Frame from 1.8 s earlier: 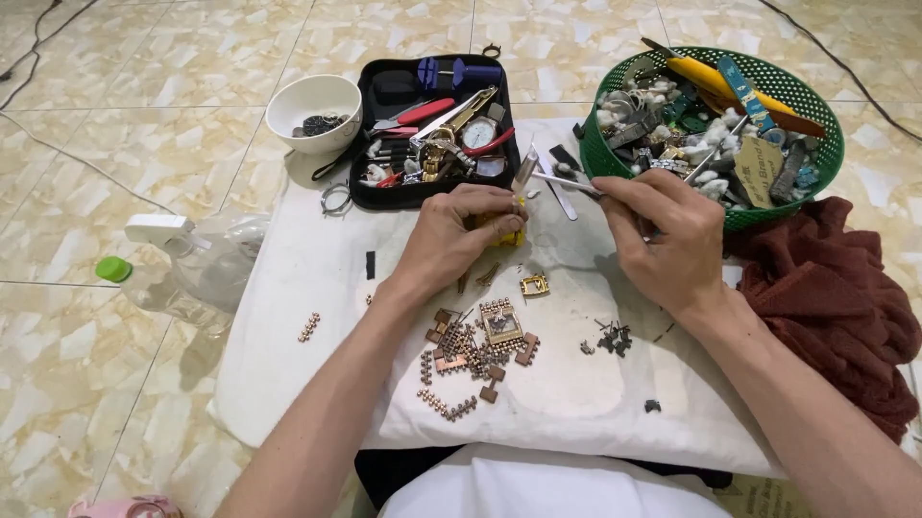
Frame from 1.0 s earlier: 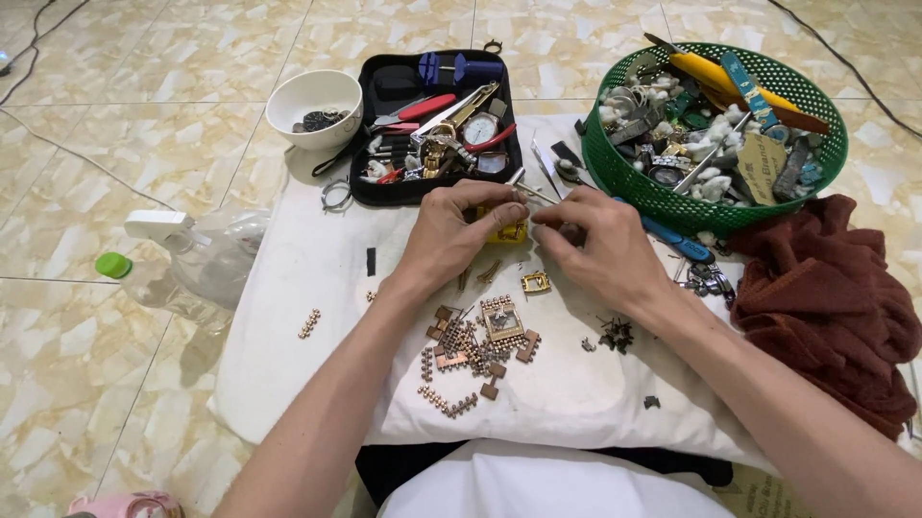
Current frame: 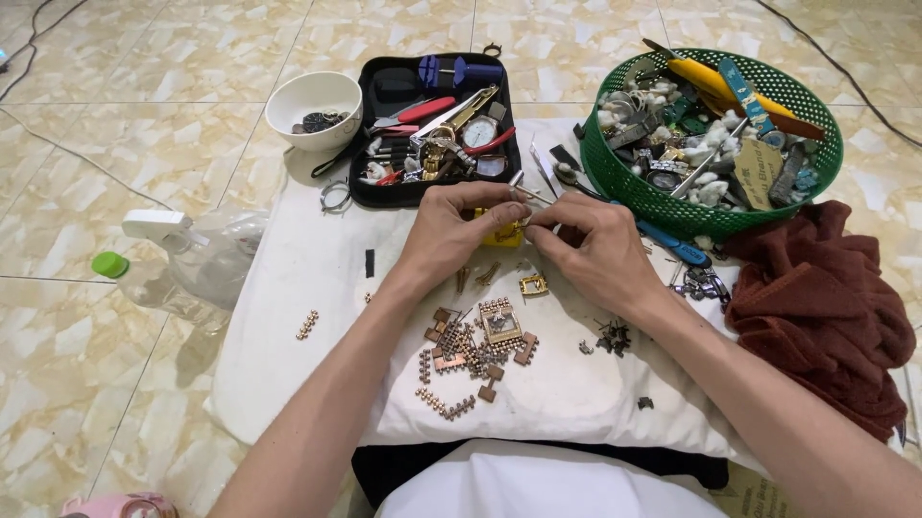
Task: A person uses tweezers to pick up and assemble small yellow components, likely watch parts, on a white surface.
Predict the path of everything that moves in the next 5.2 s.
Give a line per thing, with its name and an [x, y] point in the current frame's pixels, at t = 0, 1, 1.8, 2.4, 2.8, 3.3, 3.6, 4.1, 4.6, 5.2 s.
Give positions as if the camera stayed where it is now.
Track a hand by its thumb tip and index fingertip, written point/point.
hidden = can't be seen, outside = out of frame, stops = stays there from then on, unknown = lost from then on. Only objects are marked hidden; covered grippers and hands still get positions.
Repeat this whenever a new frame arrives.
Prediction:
left hand: [525, 210]/[525, 193] [525, 206]/[527, 192] [523, 216]/[525, 201] [512, 194]/[508, 183] [510, 193]/[505, 185] [504, 188]/[501, 180] [507, 187]/[503, 179] [513, 191]/[509, 180] [517, 189]/[514, 175] [519, 208]/[516, 191]
right hand: [536, 232]/[528, 226] [536, 244]/[529, 244] [546, 243]/[539, 242] [523, 248]/[527, 232] [522, 235]/[512, 225] [512, 245]/[508, 240] [523, 253]/[524, 253] [552, 265]/[524, 271] [523, 246]/[517, 222] [528, 227]/[521, 213]

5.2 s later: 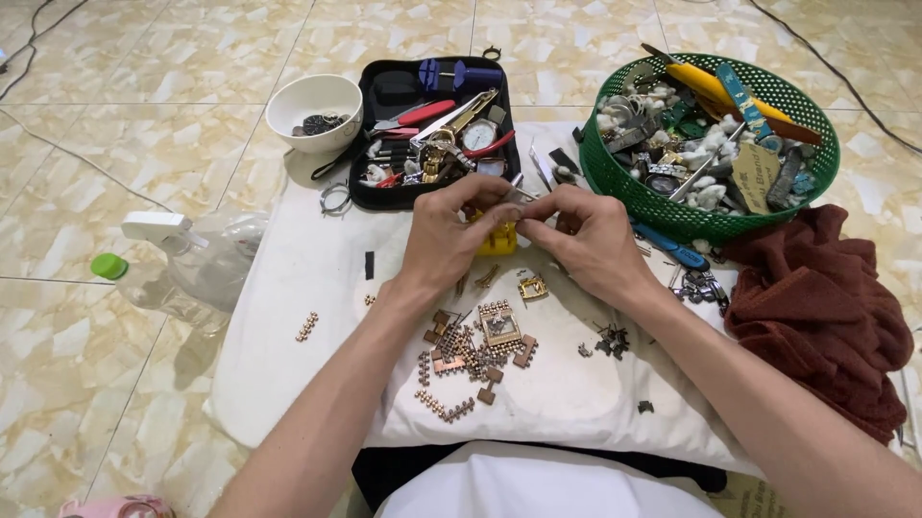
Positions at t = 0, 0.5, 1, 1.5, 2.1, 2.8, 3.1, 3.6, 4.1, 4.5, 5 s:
left hand: [520, 209]/[516, 192] [502, 191]/[496, 189] [509, 202]/[509, 197] [511, 214]/[509, 201] [508, 221]/[511, 213] [512, 221]/[517, 209] [523, 228]/[520, 221] [523, 229]/[524, 221] [515, 229]/[518, 217] stops
right hand: [528, 228]/[521, 214] [525, 250]/[515, 240] [534, 235]/[523, 225] [537, 232]/[526, 220] [536, 240]/[530, 227] [539, 229]/[535, 221] [542, 225]/[539, 220] [542, 234]/[533, 230] [530, 234]/[525, 237] [539, 224]/[527, 224] [542, 224]/[532, 217]

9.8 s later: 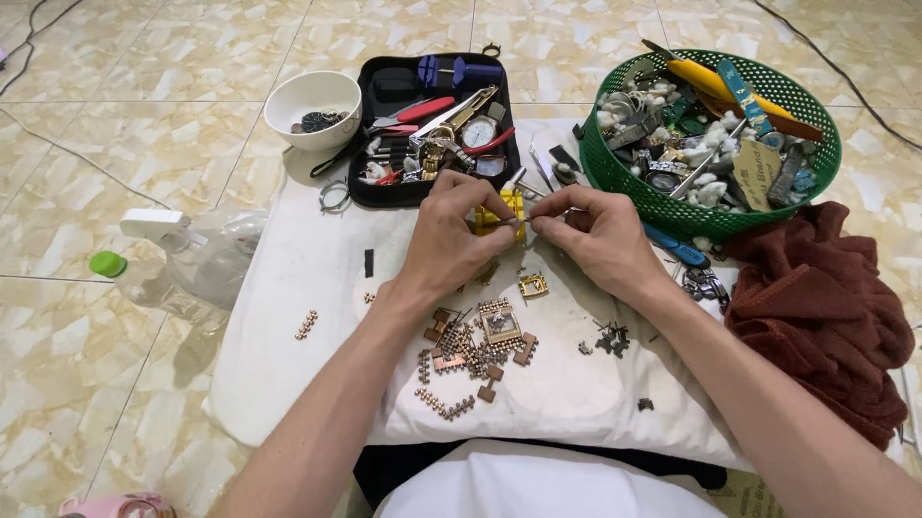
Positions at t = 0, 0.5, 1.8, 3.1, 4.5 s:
small metal hammer: [533, 193] [533, 193] [533, 193] [533, 193] [555, 203]
left hand: [513, 227]/[509, 218] [515, 237]/[510, 228] [516, 201]/[507, 192] [518, 202]/[515, 189] [524, 208]/[522, 189]
right hand: [538, 228]/[533, 215] [538, 234]/[532, 219] [538, 239]/[527, 226] [537, 240]/[534, 224] [567, 210]/[562, 198]

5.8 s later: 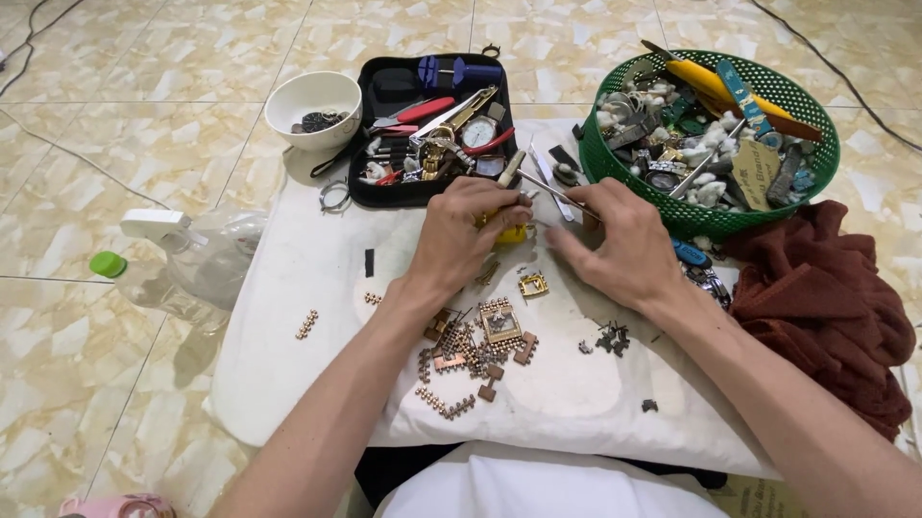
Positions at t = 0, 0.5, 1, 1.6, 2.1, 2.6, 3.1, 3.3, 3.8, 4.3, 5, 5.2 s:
small metal hammer: [555, 191] [544, 191] [558, 183] [562, 177] [565, 178] [565, 179] [569, 180] [570, 180] [568, 181] [565, 179] [555, 173] [557, 172]
right hand: [558, 224]/[568, 196] [535, 236]/[551, 198] [582, 200]/[568, 188] [597, 192]/[582, 182] [606, 187]/[588, 179] [605, 186]/[588, 181] [611, 183]/[591, 177] [611, 184]/[593, 181] [612, 184]/[593, 179] [603, 185]/[587, 180] [601, 176]/[582, 179] [601, 175]/[588, 177]

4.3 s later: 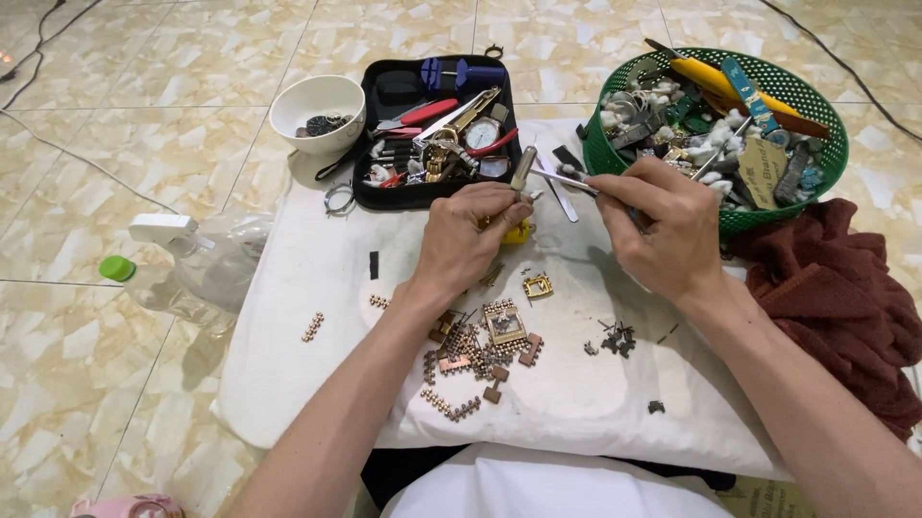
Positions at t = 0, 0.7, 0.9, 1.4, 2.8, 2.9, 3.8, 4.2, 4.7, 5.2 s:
small metal hammer: [566, 180] [557, 174] [559, 172] [558, 176] [563, 170] [565, 166] stops
right hand: [605, 185]/[589, 180] [603, 176]/[584, 180] [603, 175]/[590, 178] [604, 173]/[589, 177] [607, 172]/[586, 176] [608, 168]/[590, 169] [612, 163]/[597, 161] [613, 169]/[598, 160] stops

